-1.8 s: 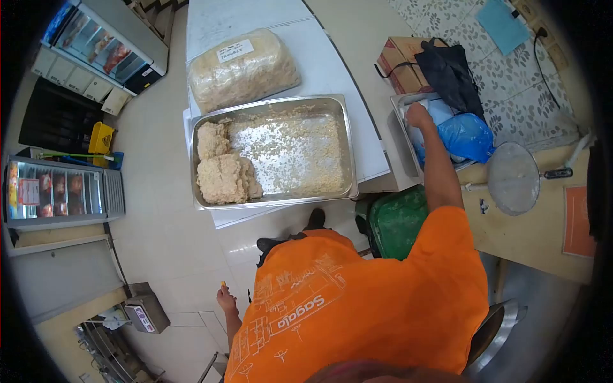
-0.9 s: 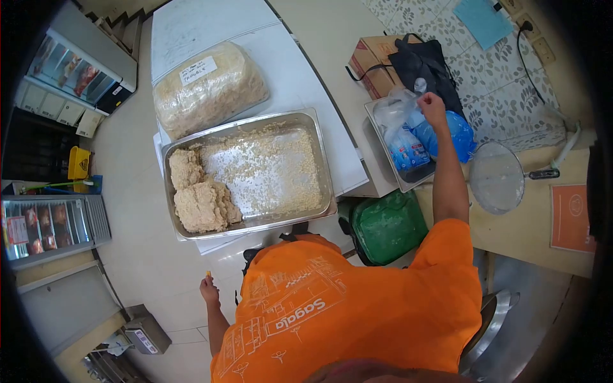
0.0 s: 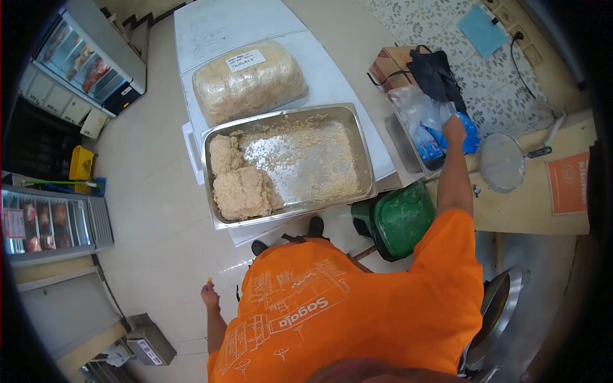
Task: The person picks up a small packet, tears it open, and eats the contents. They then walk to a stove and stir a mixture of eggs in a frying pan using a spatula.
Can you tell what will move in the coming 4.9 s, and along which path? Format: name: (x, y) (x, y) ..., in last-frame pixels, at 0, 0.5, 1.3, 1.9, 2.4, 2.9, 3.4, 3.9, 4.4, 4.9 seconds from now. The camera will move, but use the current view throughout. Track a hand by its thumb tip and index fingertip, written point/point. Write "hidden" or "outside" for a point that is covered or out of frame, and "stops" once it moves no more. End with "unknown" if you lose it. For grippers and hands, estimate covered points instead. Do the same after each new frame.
yellow wafer biscuit: (210, 281) (218, 266) (234, 265) (208, 260) (256, 282) (307, 300) outside outside outside (358, 332)
clear plastic bag: (423, 109) (502, 108) (343, 112) (308, 157) (308, 157) (308, 157) (308, 157) (308, 157) hidden hidden
left hand: (207, 281)/(214, 285) (217, 268)/(222, 272) (234, 267)/(238, 271) (206, 261)/(206, 266) (206, 244)/(200, 240) (308, 302)/(301, 296) outside outside outside outside
right hand: (449, 123)/(451, 121) (513, 103)/(511, 104) (346, 139)/(342, 134) (428, 204)/(426, 201) (300, 344)/(297, 343) (287, 365)/(287, 366) outside outside outside outside

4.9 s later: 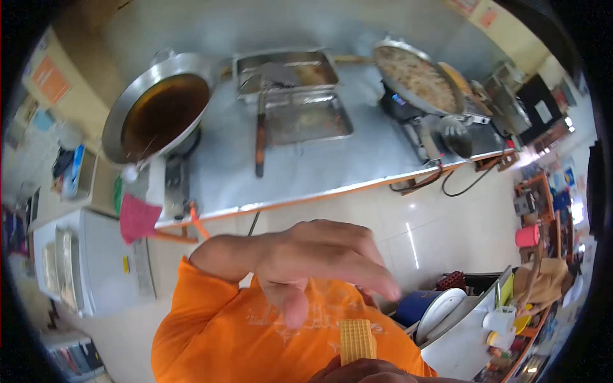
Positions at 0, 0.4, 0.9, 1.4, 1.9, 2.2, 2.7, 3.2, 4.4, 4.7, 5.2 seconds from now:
yellow wafer biscuit: (357, 342) (357, 342) (357, 342) (357, 342) (357, 342) (357, 342) (285, 244) (276, 272) (99, 239) (92, 232) (116, 243)
left hand: (280, 334)/(391, 291) (306, 173)/(321, 177) (252, 245)/(256, 247) (299, 311)/(297, 307) (341, 310)/(335, 307) (306, 299)/(303, 299) (310, 305)/(310, 310) (305, 296)/(299, 299) (124, 303)/(125, 304) (69, 261)/(69, 259) (48, 240)/(49, 238)
right hand: (352, 288)/(352, 285) (366, 238)/(364, 231) (345, 213)/(342, 212) (334, 244)/(333, 248) (350, 251)/(350, 249) (302, 237)/(301, 239) (285, 244)/(289, 240) (278, 274)/(279, 270) (100, 240)/(101, 240) (92, 233)/(93, 233) (116, 242)/(117, 245)

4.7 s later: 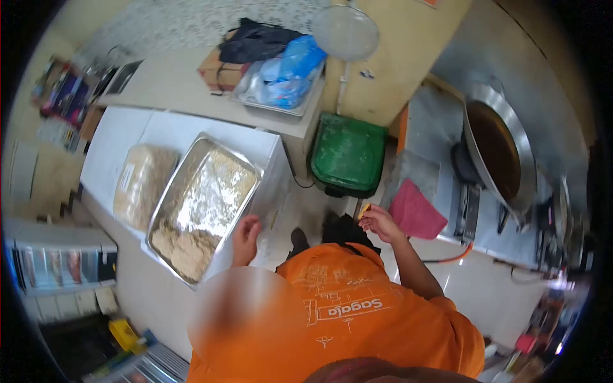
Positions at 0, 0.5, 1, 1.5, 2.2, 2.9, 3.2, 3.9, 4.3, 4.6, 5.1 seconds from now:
yellow wafer biscuit: (364, 211) (353, 223) hidden hidden hidden hidden hidden hidden hidden hidden hidden
dark round mesh skimmer: (522, 163) (522, 163) (522, 163) (522, 163) (522, 163) (522, 163) (522, 163) (527, 161) (546, 166) (579, 201) (573, 226)
left hand: (256, 225)/(257, 220) (226, 174)/(231, 170) (273, 186)/(277, 186) (343, 248)/(345, 245) (388, 274)/(382, 272) (469, 281)/(468, 281) (456, 275)/(457, 271) (438, 300)/(436, 295) (442, 279)/(440, 274) (453, 277)/(452, 272) (464, 293)/(463, 289)
right hand: (365, 212)/(363, 212) (354, 223)/(350, 225) (353, 242)/(351, 241) (375, 318)/(374, 316) (404, 354)/(402, 354) (474, 332)/(470, 331) (514, 270)/(512, 268) (530, 214)/(532, 211) (545, 220)/(543, 222) (574, 250)/(573, 246) (572, 259)/(572, 257)

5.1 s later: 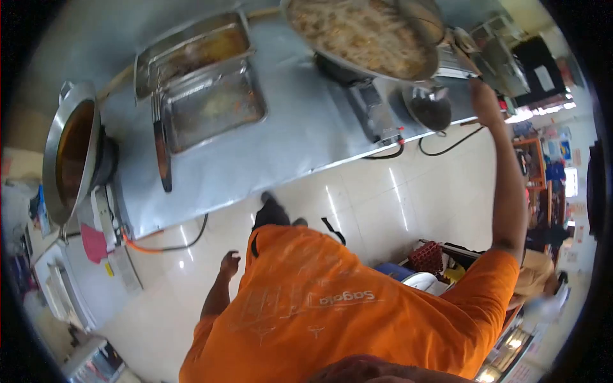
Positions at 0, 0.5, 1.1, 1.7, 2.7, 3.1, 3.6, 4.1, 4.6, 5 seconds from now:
dark round mesh skimmer: (418, 21) (403, 17) (387, 14) (412, 8) (405, 8) (375, 16) (374, 4) (391, 4) (412, 13) (398, 5)
left hand: (240, 259)/(239, 253) (255, 228)/(253, 222) (296, 232)/(294, 226) (303, 230)/(300, 223) (313, 242)/(310, 235) (335, 234)/(330, 230) (339, 232)/(334, 228) (310, 236)/(306, 231) (294, 235)/(291, 230) (309, 223)/(304, 218)
right hand: (473, 85)/(472, 80) (471, 84)/(461, 79) (464, 56)/(460, 57) (497, 63)/(491, 62) (482, 70)/(474, 67) (464, 52)/(457, 53) (469, 41)/(462, 42) (484, 50)/(478, 48) (503, 88)/(494, 71) (482, 65)/(475, 59)

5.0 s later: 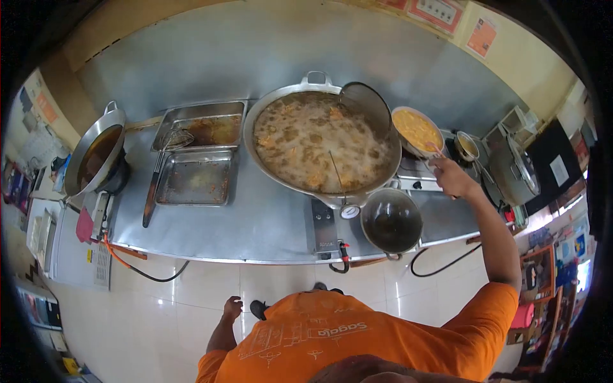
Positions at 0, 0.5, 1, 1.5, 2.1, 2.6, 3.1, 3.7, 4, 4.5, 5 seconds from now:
dark round mesh skimmer: (365, 111) (347, 137) (350, 117) (361, 106) (370, 97) (348, 116) (349, 101) (346, 116) (329, 127) (361, 150) (316, 161)
left hand: (242, 304)/(241, 300) (268, 335)/(266, 329) (261, 324)/(259, 320) (230, 322)/(230, 316) (239, 308)/(238, 303) (271, 327)/(268, 323) (265, 334)/(262, 330) (223, 342)/(222, 336) (207, 351)/(207, 346) (214, 342)/(216, 336) (227, 332)/(227, 327)
right hand: (439, 172)/(433, 166) (431, 162)/(422, 164) (425, 149)/(418, 150) (437, 148)/(435, 150) (449, 156)/(442, 146) (422, 149)/(416, 151) (425, 136)/(420, 138) (416, 163)/(414, 159) (393, 180)/(396, 177) (429, 199)/(426, 204) (393, 189)/(387, 192)

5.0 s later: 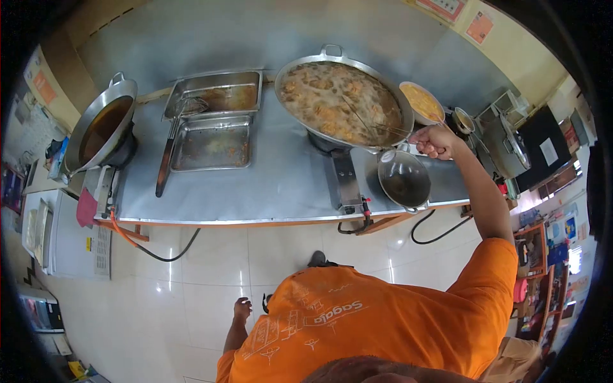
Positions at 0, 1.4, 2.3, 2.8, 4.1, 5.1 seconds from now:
dark round mesh skimmer: (352, 115) (385, 102) (360, 88) (235, 45) (198, 99) (198, 99)
left hand: (249, 302)/(248, 297) (243, 321)/(243, 314) (229, 319)/(229, 314) (196, 307)/(196, 304) (208, 260)/(211, 256) (418, 224)/(422, 218)
right hand: (418, 139)/(413, 142) (447, 149)/(445, 144) (417, 136)/(410, 135) (254, 69)/(251, 75) (321, 304)/(324, 295) (469, 159)/(469, 152)

